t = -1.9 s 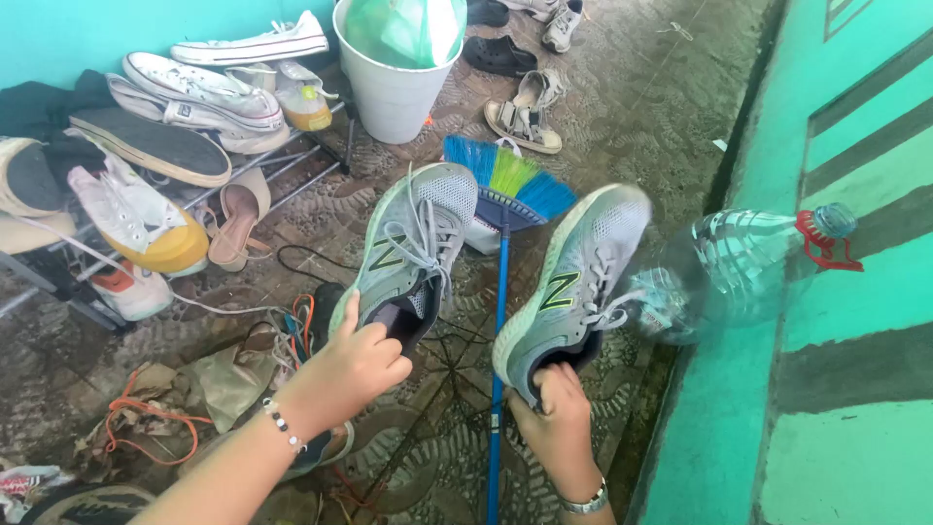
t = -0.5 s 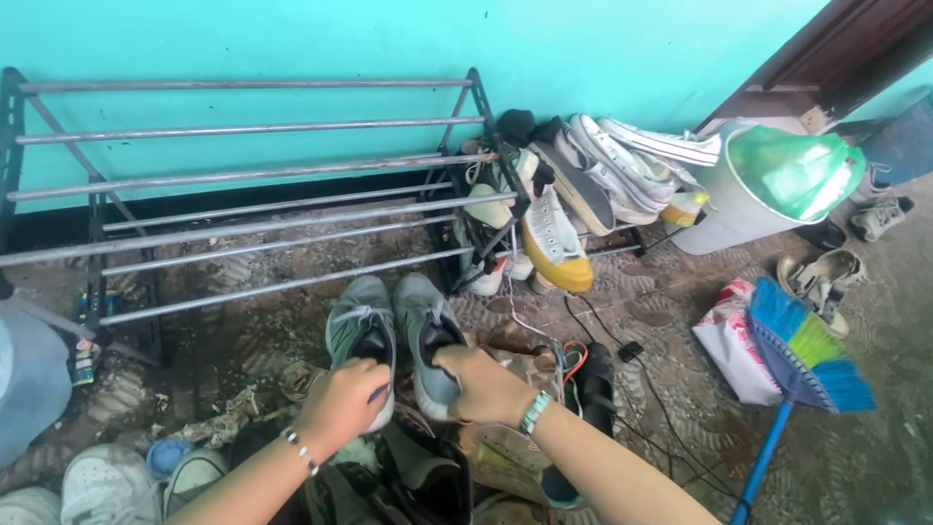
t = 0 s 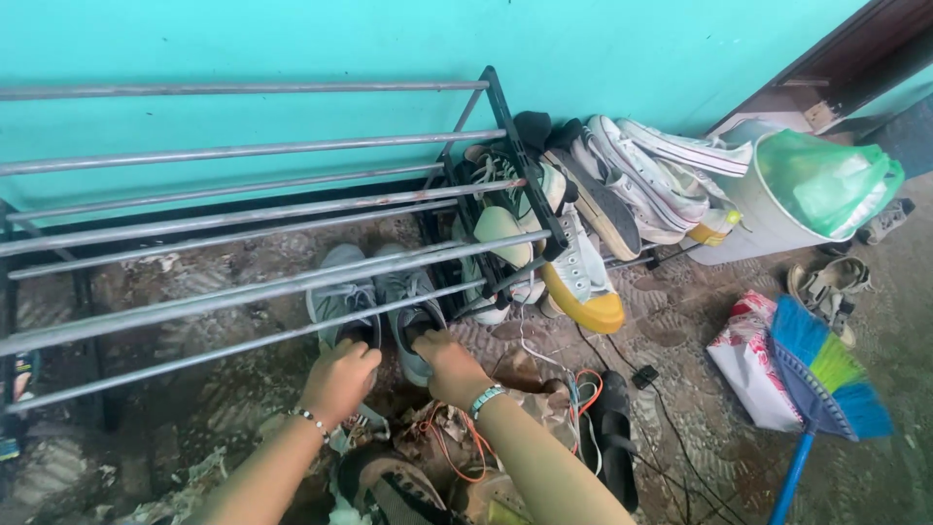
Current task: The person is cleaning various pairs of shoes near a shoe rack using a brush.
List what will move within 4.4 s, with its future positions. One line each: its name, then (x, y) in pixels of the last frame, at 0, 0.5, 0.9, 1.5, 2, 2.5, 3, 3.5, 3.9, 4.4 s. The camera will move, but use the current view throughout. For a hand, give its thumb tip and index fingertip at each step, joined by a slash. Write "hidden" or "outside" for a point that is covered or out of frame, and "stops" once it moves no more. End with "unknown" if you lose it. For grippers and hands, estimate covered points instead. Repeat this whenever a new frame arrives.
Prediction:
gray New Balance sneaker: (344, 299) (343, 260) (339, 252) (346, 291) stops
gray New Balance sneaker: (411, 306) (402, 259) (396, 245) (400, 279) stops
tan hiking boot: outside outside outside outside outside outside (437, 497) (637, 460) (605, 439) (609, 489)
tan hiking boot: (391, 489) (391, 489) (391, 489) (391, 489) (395, 495) (445, 507) (602, 476) outside outside outside
left hand: (371, 369)/(370, 366) (373, 321)/(375, 320) (384, 323)/(375, 314) (377, 398)/(370, 357) outside outside (499, 485)/(484, 461) (693, 503)/(697, 488) (603, 459)/(605, 449) (659, 486)/(634, 488)
right hand: (435, 375)/(417, 355) (424, 329)/(410, 301) (414, 317)/(403, 286) (486, 426)/(490, 399) outside outside outside outside outside outside

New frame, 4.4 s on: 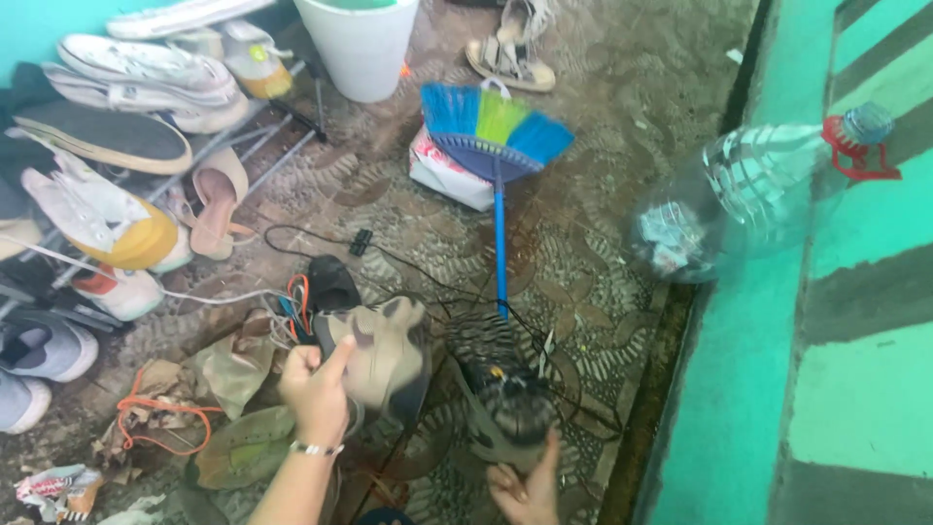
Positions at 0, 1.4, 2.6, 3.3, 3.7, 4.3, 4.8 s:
tan hiking boot: (372, 357) outside outside outside outside outside outside
tan hiking boot: (500, 386) hidden (55, 467) (27, 430) (26, 423) (9, 410) outside
left hand: (344, 339)/(319, 357) outside outside outside outside outside outside

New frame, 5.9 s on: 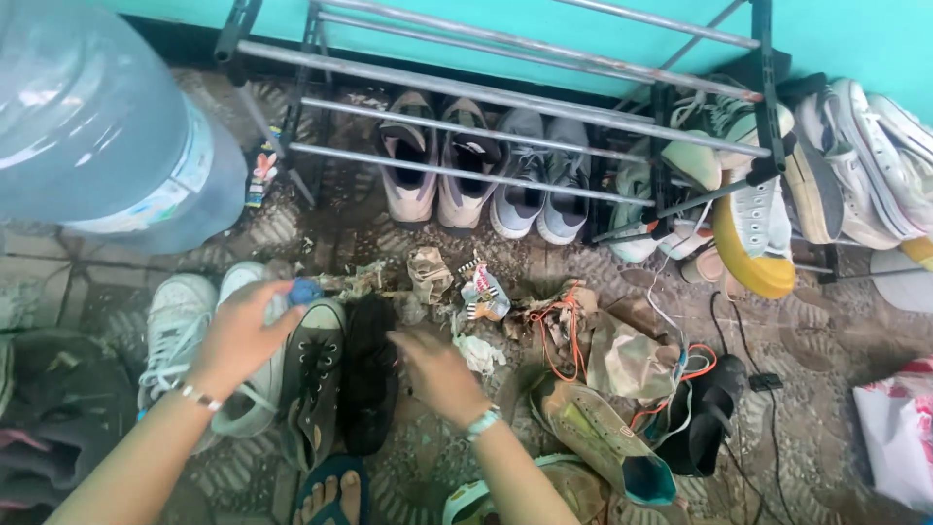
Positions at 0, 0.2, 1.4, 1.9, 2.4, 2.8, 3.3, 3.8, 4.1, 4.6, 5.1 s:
black strap shoe: (369, 372) (367, 374) (401, 390) (418, 402) (461, 358) (491, 360) (527, 326) (597, 350) (616, 356) (627, 381) (659, 415)
small blue brush: hidden hidden hidden hidden (678, 381) (678, 381) (667, 345) (661, 359) (720, 438) outside (772, 474)
left hand: (304, 310)/(290, 282) (287, 354)/(278, 328) (431, 378)/(447, 348) (430, 397)/(445, 352) (482, 488)/(511, 432) (611, 464)/(607, 425) (629, 356)/(633, 350) (744, 426)/(730, 362) (753, 427)/(744, 369) (794, 453)/(789, 396) (793, 477)/(836, 470)
right hand: (408, 362)/(391, 333) (385, 364)/(370, 348) (477, 398)/(485, 376) (484, 391)/(486, 378) (514, 425)/(513, 421) (593, 403)/(591, 395) (645, 389)/(643, 390) (648, 392)/(647, 393) (748, 476)/(746, 488) outside outside

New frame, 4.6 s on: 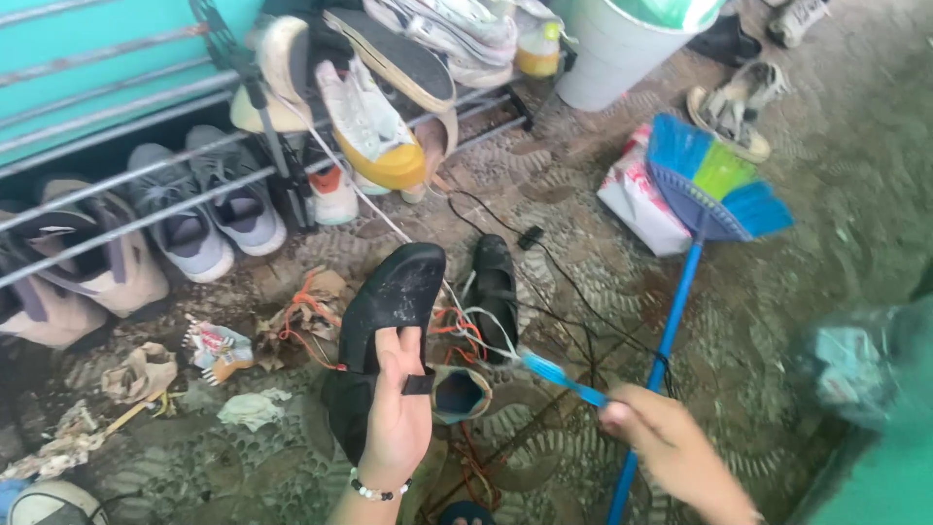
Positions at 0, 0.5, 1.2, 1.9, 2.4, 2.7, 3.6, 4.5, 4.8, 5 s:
black strap shoe: (385, 343) (429, 361) (452, 342) (379, 367) (381, 354) (387, 348) (435, 350) (439, 384) (388, 345) (384, 342)
small blue brush: (566, 381) (485, 350) (473, 347) (501, 318) (464, 347) (470, 339) (501, 324) (477, 336) (456, 416) (457, 400)
left hand: (386, 351)/(401, 289) (389, 377)/(462, 330) (382, 377)/(458, 327) (460, 372)/(452, 338) (460, 372)/(453, 344) (461, 378)/(448, 333) (428, 343)/(426, 335) (413, 348)/(435, 352) (365, 318)/(387, 313) (350, 312)/(369, 306)
right hand: (601, 410)/(604, 418) (539, 366)/(541, 363) (537, 359)/(541, 359) (523, 370)/(520, 372) (528, 389)/(517, 390) (522, 376)/(521, 378) (537, 375)/(539, 373) (519, 379)/(523, 387) (503, 428)/(511, 432) (503, 425)/(511, 427)

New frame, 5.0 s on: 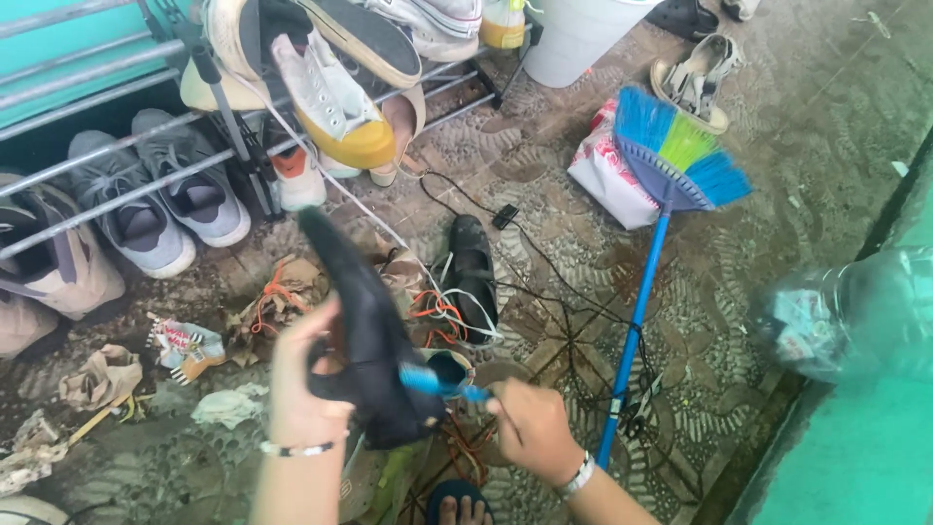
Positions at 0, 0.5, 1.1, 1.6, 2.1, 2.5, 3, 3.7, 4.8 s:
black strap shoe: (367, 332) (327, 328) (326, 320) (251, 330) (248, 339) (242, 336) (326, 277) outside outside
small blue brush: (445, 386) (448, 425) (432, 432) (490, 366) (426, 383) (480, 310) (498, 316) (510, 408) outside
left hand: (330, 304)/(349, 297) (282, 295)/(297, 278) (264, 292)/(285, 274) (243, 304)/(263, 279) (236, 311)/(258, 286) (228, 321)/(253, 293) (360, 328)/(310, 241) (34, 354)/(17, 298) outside
right hand: (492, 408)/(499, 408) (502, 426)/(508, 426) (492, 426)/(498, 430) (513, 398)/(504, 409) (490, 386)/(489, 393) (508, 362)/(507, 372) (509, 365)/(513, 378) (355, 433)/(406, 405) outside

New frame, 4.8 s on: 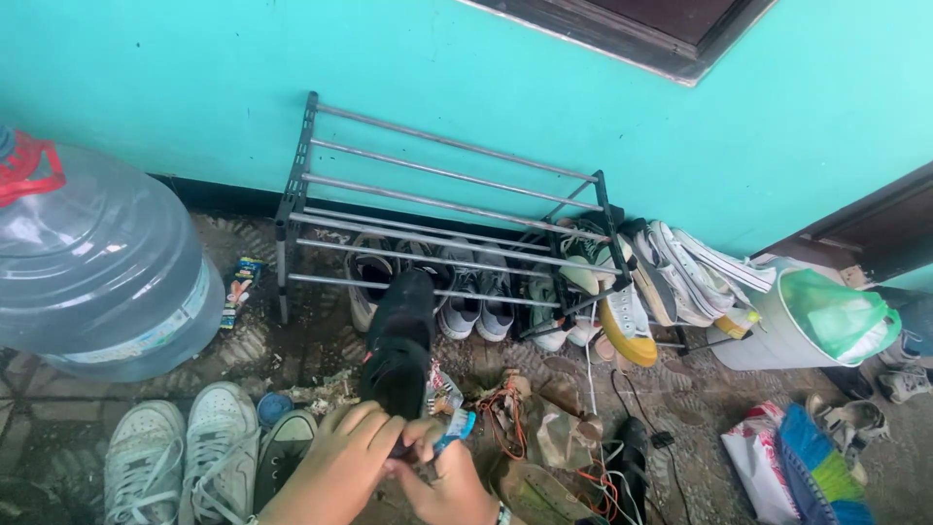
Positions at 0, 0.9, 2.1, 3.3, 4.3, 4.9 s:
black strap shoe: (398, 347) (333, 223) hidden hidden hidden hidden
black strap shoe: (627, 470) (627, 470) (627, 470) (628, 448) (616, 472) (574, 449)
small blue brush: (449, 433) (659, 421) (659, 488) (746, 491) (712, 495) outside
left hand: (389, 468)/(403, 421) (339, 295)/(343, 269) (598, 507)/(612, 482) (688, 480)/(681, 475) (657, 492)/(670, 473) (616, 474)/(622, 473)
right hand: (393, 465)/(427, 450) (605, 451)/(628, 449) (622, 514)/(641, 515) outside outside outside

